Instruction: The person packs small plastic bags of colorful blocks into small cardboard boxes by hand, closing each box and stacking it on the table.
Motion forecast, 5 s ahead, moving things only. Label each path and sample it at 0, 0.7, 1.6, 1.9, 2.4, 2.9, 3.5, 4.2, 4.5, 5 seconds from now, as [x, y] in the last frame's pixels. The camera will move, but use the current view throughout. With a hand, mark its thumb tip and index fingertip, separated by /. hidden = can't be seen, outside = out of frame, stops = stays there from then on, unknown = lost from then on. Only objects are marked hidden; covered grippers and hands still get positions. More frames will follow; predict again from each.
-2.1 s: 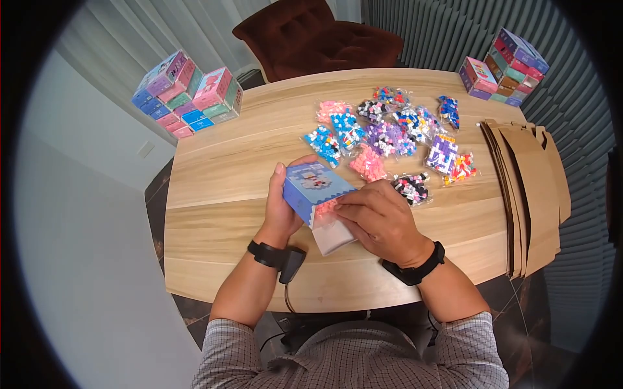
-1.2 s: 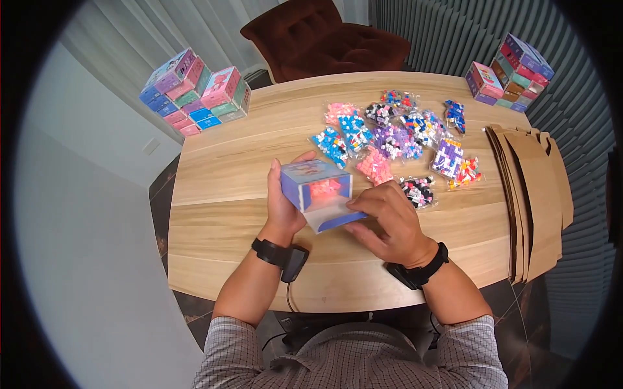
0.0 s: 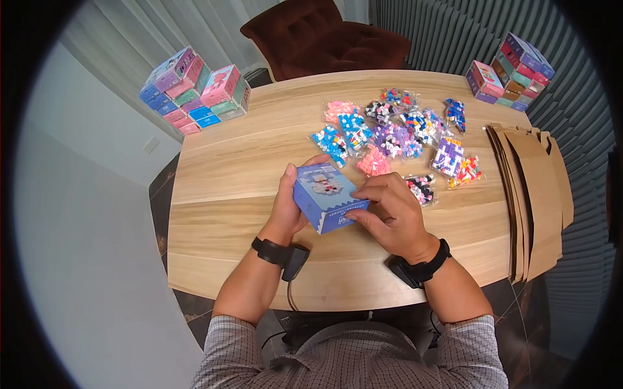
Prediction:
blue cardboard box: [329, 197] [323, 183] [328, 171] [342, 167] [338, 158] [224, 78] [213, 75] stops
left hand: [284, 160]/[326, 157] [273, 158]/[317, 152] [295, 174]/[299, 144] [325, 190]/[300, 146] [336, 196]/[297, 152] [243, 88]/[198, 97] [230, 79]/[188, 94] [255, 117]/[248, 120] [299, 170]/[303, 170] [303, 171]/[307, 184]
right hand: [351, 217]/[359, 194] [357, 205]/[353, 180] [361, 198]/[366, 161] [373, 191]/[375, 155] [389, 184]/[394, 145] [388, 183]/[389, 148] [384, 187]/[380, 156] [389, 187]/[386, 156] [397, 176]/[405, 144] [472, 88]/[483, 77]

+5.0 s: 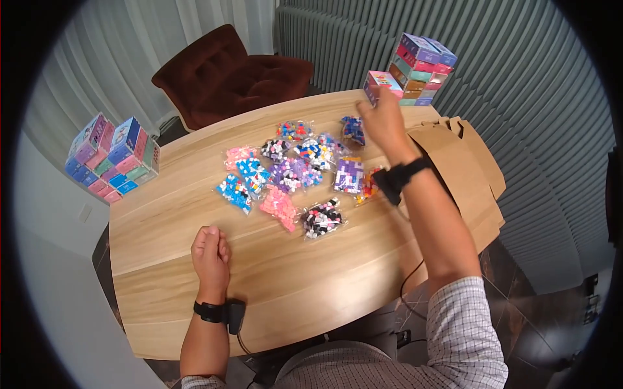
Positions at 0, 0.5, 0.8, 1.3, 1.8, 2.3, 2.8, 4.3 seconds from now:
pink cardboard box: [384, 84] [380, 85] [381, 84] [333, 86] [232, 231] [218, 230] [236, 242] [225, 232]
left hand: [211, 226]/[218, 237] [217, 226]/[221, 240] [219, 226]/[223, 241] [216, 225]/[221, 228] [189, 223]/[207, 205] [179, 219]/[207, 210] [194, 218]/[224, 213] [181, 218]/[213, 211]
right hand: [361, 102]/[373, 88] [380, 95]/[401, 85] [379, 93]/[401, 89] [346, 101]/[359, 89] [252, 249]/[253, 207] [255, 277]/[240, 248] [260, 252]/[255, 243] [294, 213]/[288, 195]

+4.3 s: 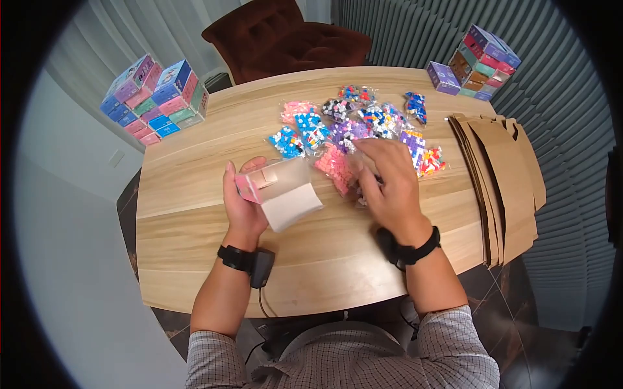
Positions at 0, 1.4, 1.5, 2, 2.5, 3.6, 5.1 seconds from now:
pink cardboard box: [273, 184] [289, 191] [288, 191] [280, 193] [278, 190] [274, 184] [285, 195]
bag of pink blocks: [335, 166] [320, 195] [312, 197] [286, 198] [282, 188] [285, 182] hidden
left hand: [226, 163]/[263, 160] [240, 165]/[273, 160] [239, 165]/[272, 160] [236, 162]/[274, 161] [233, 161]/[270, 160] [232, 162]/[268, 161] [244, 164]/[277, 164]
right hand: [357, 173]/[355, 152] [320, 204]/[329, 179] [312, 213]/[320, 186] [315, 214]/[304, 195] [337, 206]/[308, 190] [324, 222]/[299, 202] [317, 209]/[315, 192]

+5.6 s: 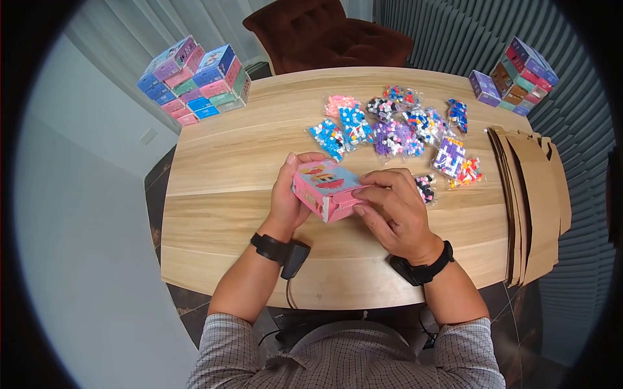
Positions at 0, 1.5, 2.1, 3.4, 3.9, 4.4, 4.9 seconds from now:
pink cardboard box: [328, 190] [333, 195] [333, 199] [215, 43] [209, 49] [207, 54] [207, 54]
right hand: [359, 209]/[360, 193] [361, 206]/[362, 183] [359, 209]/[355, 197] [387, 179]/[389, 154] [385, 179]/[386, 157] [399, 174]/[402, 148] [471, 100]/[481, 83]

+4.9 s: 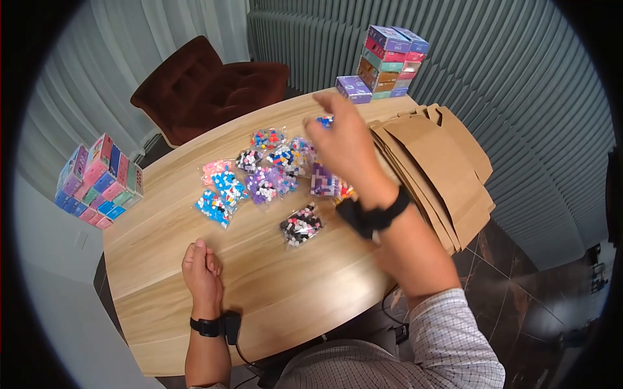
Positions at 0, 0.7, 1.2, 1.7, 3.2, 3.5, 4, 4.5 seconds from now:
purple cardboard box: [353, 89] [350, 87] [300, 95] [206, 247] [211, 251] [209, 254] [213, 254] [213, 253]
left hand: [197, 240]/[207, 254] [207, 242]/[210, 260] [206, 242]/[208, 243] [170, 246]/[181, 222] [172, 236]/[198, 228] [167, 236]/[196, 228] stops
right hand: [310, 123]/[319, 100] [348, 99]/[368, 91] [314, 106]/[326, 91] [236, 261]/[224, 225] [234, 272]/[218, 259] [240, 249]/[237, 241] [292, 189]/[293, 171] [324, 195]/[327, 162]

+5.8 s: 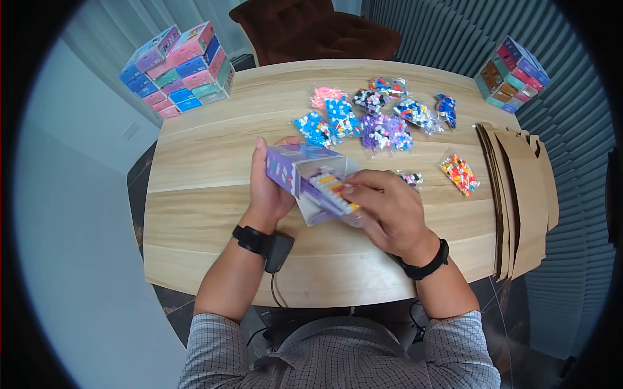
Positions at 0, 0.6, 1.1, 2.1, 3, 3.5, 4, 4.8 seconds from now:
purple cardboard box: [304, 173] [305, 176] [306, 173] [311, 177] [312, 179] stops
bag of purple and white blocks: [331, 193] [316, 179] [315, 173] [322, 183] hidden hidden hidden hidden
left hand: [257, 138]/[298, 141] [261, 139]/[304, 143] [258, 138]/[301, 141] [265, 140]/[306, 143] [267, 142]/[307, 145] [267, 142]/[309, 148] [273, 143]/[312, 151] [271, 146]/[305, 151]
right hand: [351, 210]/[349, 190] [352, 201]/[343, 182] [349, 214]/[323, 188] [338, 208]/[347, 183] [339, 203]/[348, 181] [341, 201]/[345, 179] [343, 199]/[346, 180] [341, 204]/[345, 182]

